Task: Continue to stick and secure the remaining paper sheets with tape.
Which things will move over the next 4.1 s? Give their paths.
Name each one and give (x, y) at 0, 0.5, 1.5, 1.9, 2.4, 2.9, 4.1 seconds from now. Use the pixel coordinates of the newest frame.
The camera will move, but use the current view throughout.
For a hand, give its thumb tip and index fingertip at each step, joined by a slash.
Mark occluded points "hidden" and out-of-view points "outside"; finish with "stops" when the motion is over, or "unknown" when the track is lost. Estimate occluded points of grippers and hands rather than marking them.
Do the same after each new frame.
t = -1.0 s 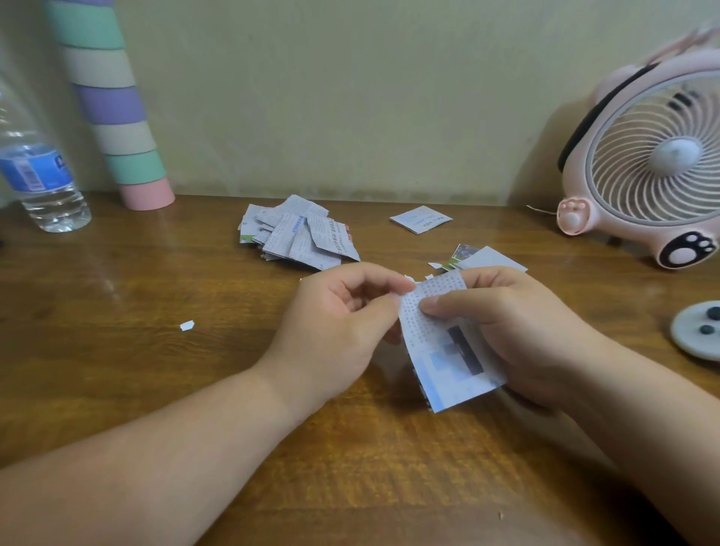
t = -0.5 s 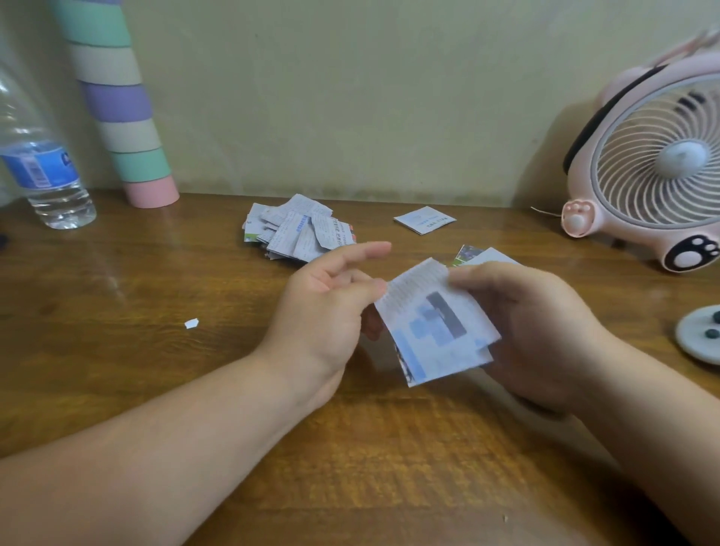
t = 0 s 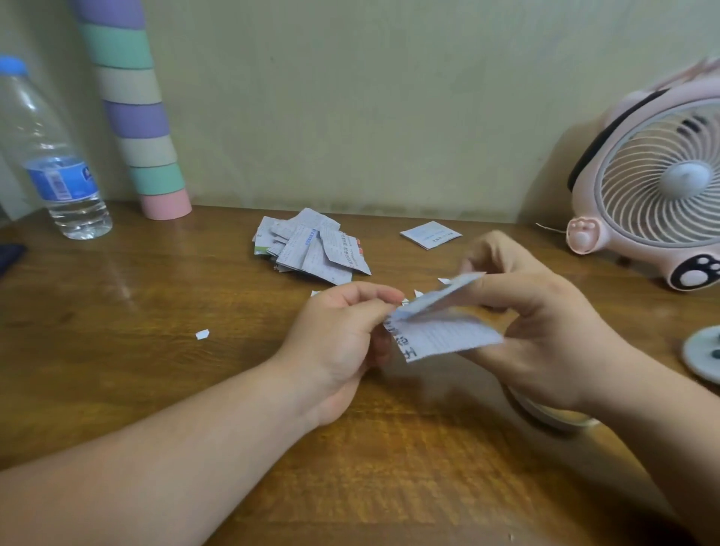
folded newspaper sheet with blue print: (441, 323) (466, 279) (465, 324) (456, 339) (456, 362) (436, 360) (435, 325)
left hand: (388, 311)/(406, 299) (402, 302)/(420, 310) (449, 349)/(431, 386) (427, 308)/(413, 344) (418, 305)/(408, 334) (416, 299)/(409, 330) (420, 334)/(389, 254)
right hand: (432, 334)/(419, 304) (449, 296)/(443, 288) (444, 292)/(443, 291) (436, 303)/(445, 308) (429, 311)/(432, 292) (444, 303)/(443, 337) (440, 304)/(452, 242)

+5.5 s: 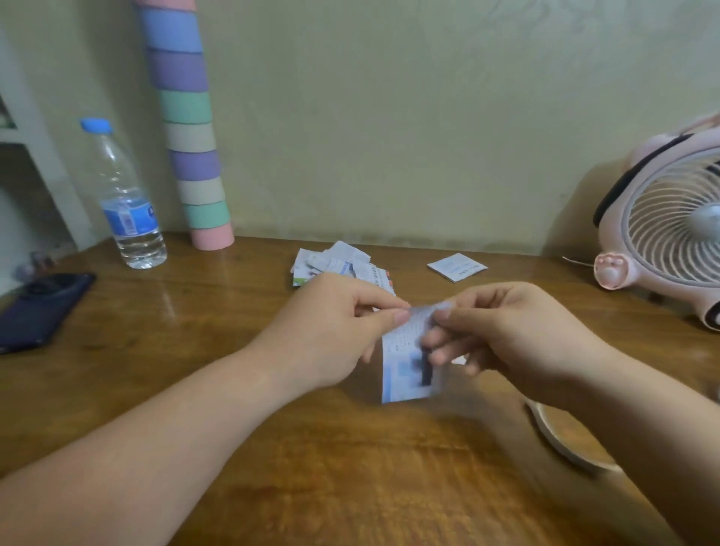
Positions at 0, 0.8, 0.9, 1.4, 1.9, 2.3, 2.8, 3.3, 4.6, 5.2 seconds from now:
folded newspaper sheet with blue print: (412, 352) (356, 275) (357, 275) (362, 280) stops
thin white tape roll: (579, 433) (579, 433) (579, 433) (579, 433) (580, 430) (580, 428) (503, 444) (516, 444) (585, 281) (547, 283)
small stack of folded paper sheets: (523, 316) (523, 316) (523, 316) (523, 316) (523, 316) (523, 316) (523, 316) (523, 316) (538, 298) (479, 265)
left hand: (402, 303)/(413, 309) (318, 284)/(299, 317) (325, 289)/(304, 324) (351, 308)/(355, 346) (461, 381)/(411, 406) (465, 403)/(423, 423) (500, 446)/(490, 441) (488, 436)/(507, 422) (505, 285)/(511, 301) (489, 251)/(466, 263)
right hand: (439, 314)/(433, 330) (361, 281)/(371, 263) (356, 277)/(375, 258) (436, 349)/(442, 360) (512, 384)/(540, 410) (534, 427)/(520, 363) (524, 447)/(508, 387) (539, 439)/(527, 413) (588, 291)/(574, 284) (553, 294)/(540, 289)

